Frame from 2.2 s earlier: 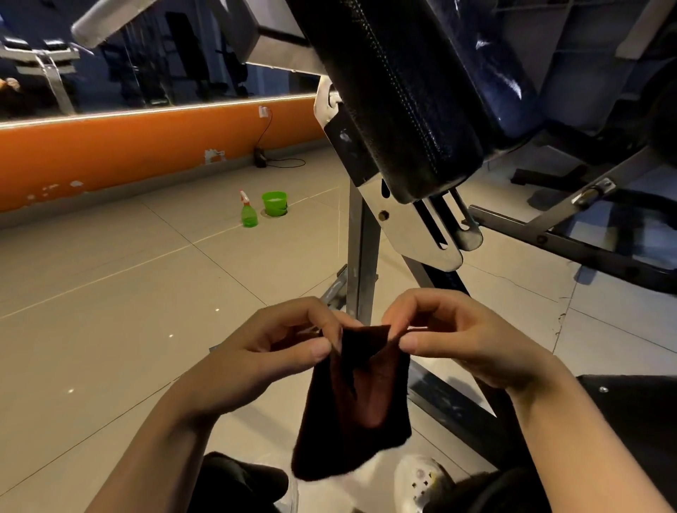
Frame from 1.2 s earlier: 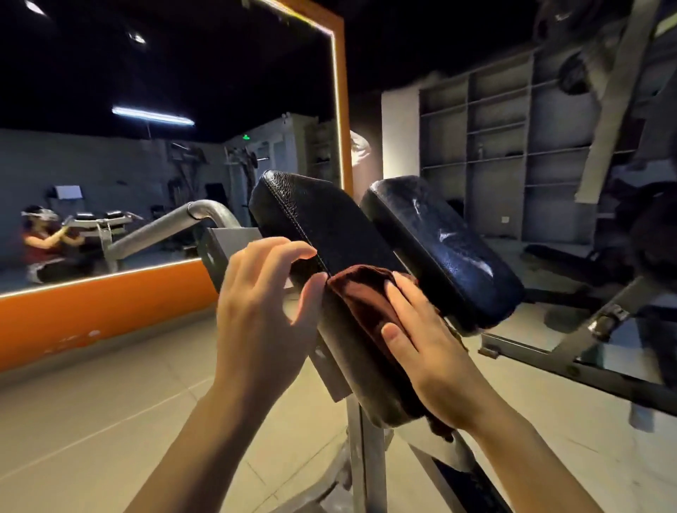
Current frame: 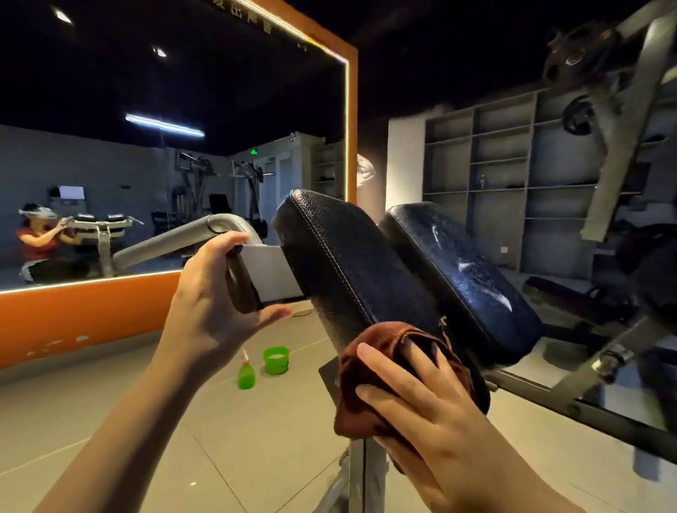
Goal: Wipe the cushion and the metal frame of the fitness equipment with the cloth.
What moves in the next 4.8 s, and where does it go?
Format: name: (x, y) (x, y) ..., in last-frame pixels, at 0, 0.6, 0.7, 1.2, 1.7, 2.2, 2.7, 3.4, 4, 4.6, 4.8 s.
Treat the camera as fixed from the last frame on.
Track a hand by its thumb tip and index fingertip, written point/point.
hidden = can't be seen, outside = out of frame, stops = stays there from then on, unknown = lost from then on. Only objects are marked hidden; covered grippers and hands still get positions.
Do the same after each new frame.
reddish-brown cloth: (386, 365) (314, 262) (334, 307) (384, 401) (383, 440) (385, 446) (389, 466) (231, 262) (225, 256) (231, 273) (247, 307)
left hand: (288, 317)/(245, 241) (234, 321)/(209, 230) (231, 311)/(219, 237) (220, 324)/(219, 245) (241, 329)/(239, 258) (232, 320)/(225, 257) (214, 311)/(217, 254) (169, 254)/(189, 220) (206, 239)/(238, 214) (196, 236)/(231, 212) (197, 238)/(230, 214)
right hand: (369, 429)/(349, 395) (313, 303)/(301, 268) (337, 353)/(324, 308) (369, 432)/(379, 390) (371, 456)/(366, 412) (369, 464)/(360, 419) (374, 478)/(371, 439) (230, 287)/(240, 252) (217, 278)/(233, 249) (226, 298)/(231, 266) (244, 329)/(245, 296)

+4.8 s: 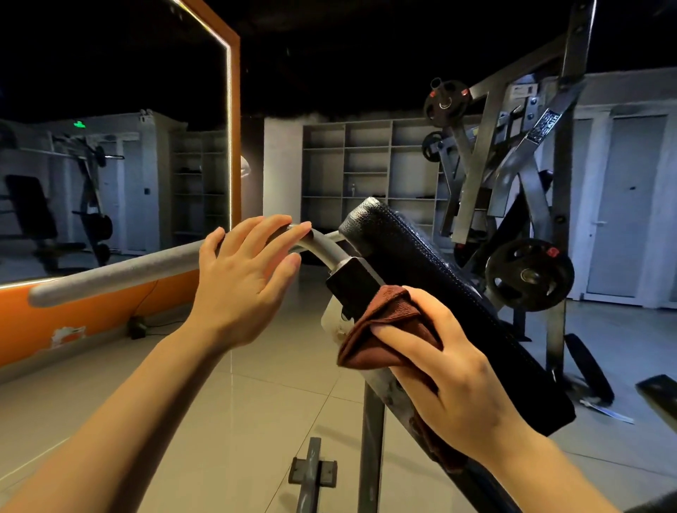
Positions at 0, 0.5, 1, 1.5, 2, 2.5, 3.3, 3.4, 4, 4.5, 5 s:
reddish-brown cloth: (386, 328) (356, 290) (395, 283) (417, 361) outside outside outside outside (367, 428) (381, 391) (385, 386)
left hand: (294, 250)/(307, 219) (295, 250)/(306, 217) (298, 250)/(305, 218) (331, 333)/(325, 293) outside outside outside outside (344, 409)/(340, 406) (358, 401)/(351, 373) (358, 385)/(350, 348)
right hand: (391, 353)/(378, 316) (357, 317)/(344, 282) (399, 307)/(395, 263) (426, 382)/(409, 329) outside outside outside outside (385, 421)/(379, 401) (395, 419)/(378, 395) (379, 416)/(366, 401)

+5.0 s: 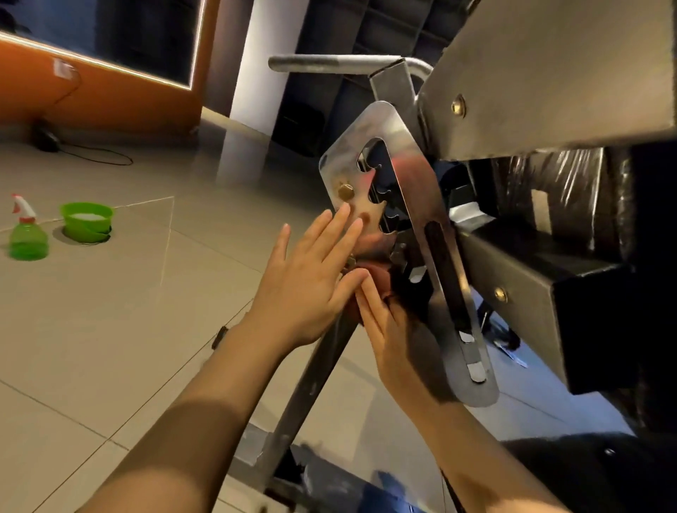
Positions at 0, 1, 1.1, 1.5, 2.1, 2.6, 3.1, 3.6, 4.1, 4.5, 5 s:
reddish-brown cloth: (379, 281) (397, 212) (394, 200) (447, 321) (472, 395) (455, 389) (441, 388) (351, 194) (341, 160) (338, 188) (362, 301)
left hand: (362, 266)/(359, 211) (365, 268)/(360, 217) (364, 272)/(360, 217) (376, 288)/(369, 231) (386, 286)/(369, 230) (375, 288)/(367, 235) (352, 288)/(362, 241) (303, 226)/(298, 178) (302, 216)/(297, 170) (293, 223)/(288, 178) (328, 305)/(331, 278)
right hand: (359, 315)/(348, 292) (384, 248)/(402, 208) (386, 238)/(399, 197) (444, 357)/(463, 311) (456, 442)/(485, 380) (460, 417)/(444, 384) (439, 412)/(430, 401) (356, 229)/(355, 189) (339, 196)/(330, 165) (345, 194)/(344, 187) (355, 341)/(352, 317)

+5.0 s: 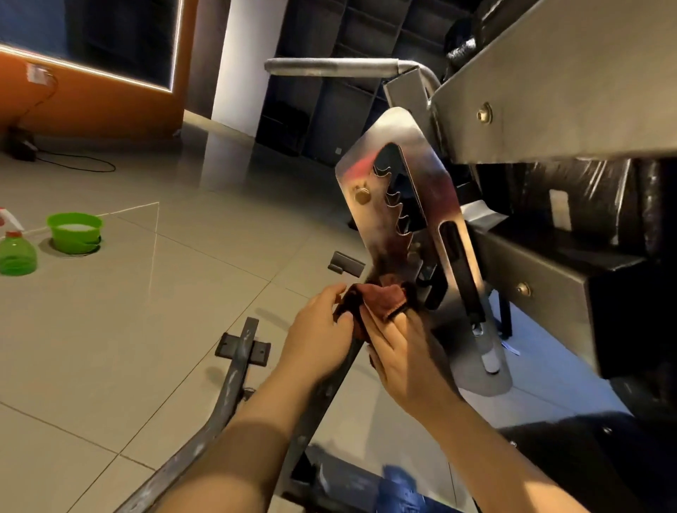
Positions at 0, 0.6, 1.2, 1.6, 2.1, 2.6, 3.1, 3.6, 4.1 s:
reddish-brown cloth: (379, 301) (383, 315) (367, 289) (352, 342) (358, 334) (366, 306) (357, 333) (366, 312) (364, 329)
left hand: (349, 307)/(347, 281) (354, 268)/(372, 263) (392, 289)/(355, 272) (371, 348)/(352, 314) (368, 344)/(369, 308) (383, 311)/(366, 276) (375, 338)/(385, 303) (384, 314)/(373, 280) (361, 317)/(366, 292)
right hand: (373, 341)/(369, 317) (411, 312)/(405, 283) (418, 323)/(410, 291) (417, 325)/(408, 288) (416, 324)/(407, 289) (416, 324)/(407, 289) (415, 324)/(405, 289) (414, 325)/(405, 290) (394, 344)/(406, 303)

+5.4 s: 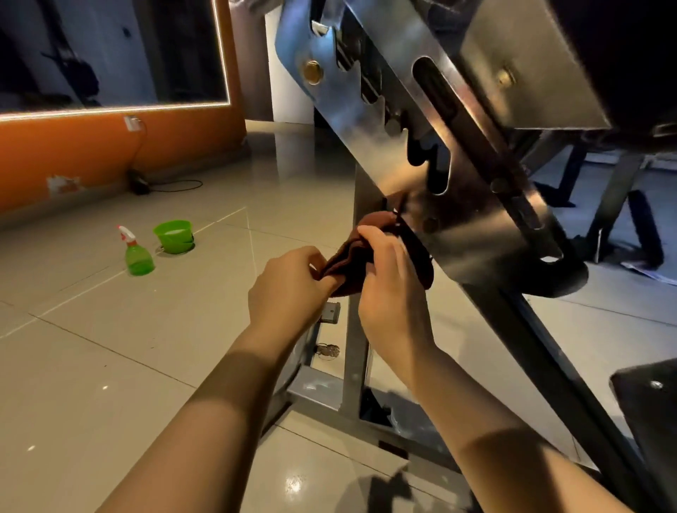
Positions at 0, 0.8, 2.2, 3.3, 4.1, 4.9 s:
reddish-brown cloth: (365, 254) (362, 253) (359, 288) (354, 263) (363, 289) (357, 355)
left hand: (338, 268)/(326, 265) (345, 221)/(344, 221) (305, 253)/(325, 253) (315, 273)/(343, 274) (293, 286)/(330, 291) (317, 292)/(337, 296)
right hand: (367, 265)/(359, 227) (362, 255)/(374, 244) (355, 275)/(377, 256) (360, 251)/(379, 235) (360, 280)/(368, 263) (351, 349)/(354, 350)

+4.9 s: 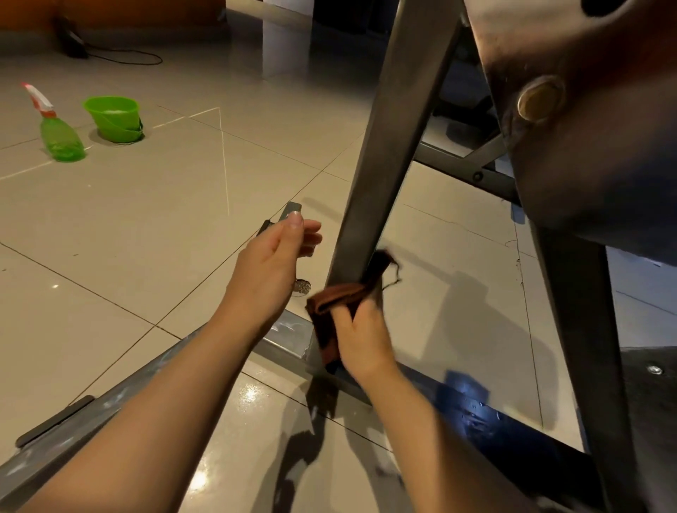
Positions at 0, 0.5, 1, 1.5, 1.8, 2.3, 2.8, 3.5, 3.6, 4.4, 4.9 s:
reddish-brown cloth: (338, 305) (370, 198) (349, 249) (347, 268) (327, 336) (351, 246) (328, 322) (351, 256) (352, 264) (363, 242) (326, 354)
left hand: (295, 209)/(325, 221) (265, 197)/(310, 214) (284, 196)/(323, 220) (301, 216)/(318, 219) (286, 242)/(304, 244) (294, 216)/(325, 224) (296, 241)/(322, 254) (304, 241)/(337, 266) (307, 245)/(341, 270) (308, 252)/(337, 270) (260, 296)/(288, 306)
right hand: (331, 297)/(336, 297) (355, 173)/(386, 153) (356, 219)/(358, 218) (334, 254)/(351, 254) (322, 323)/(327, 338) (343, 221)/(357, 235) (322, 309)/(337, 316) (345, 238)/(357, 242) (344, 247)/(354, 245) (355, 236)/(375, 225) (319, 344)/(324, 354)

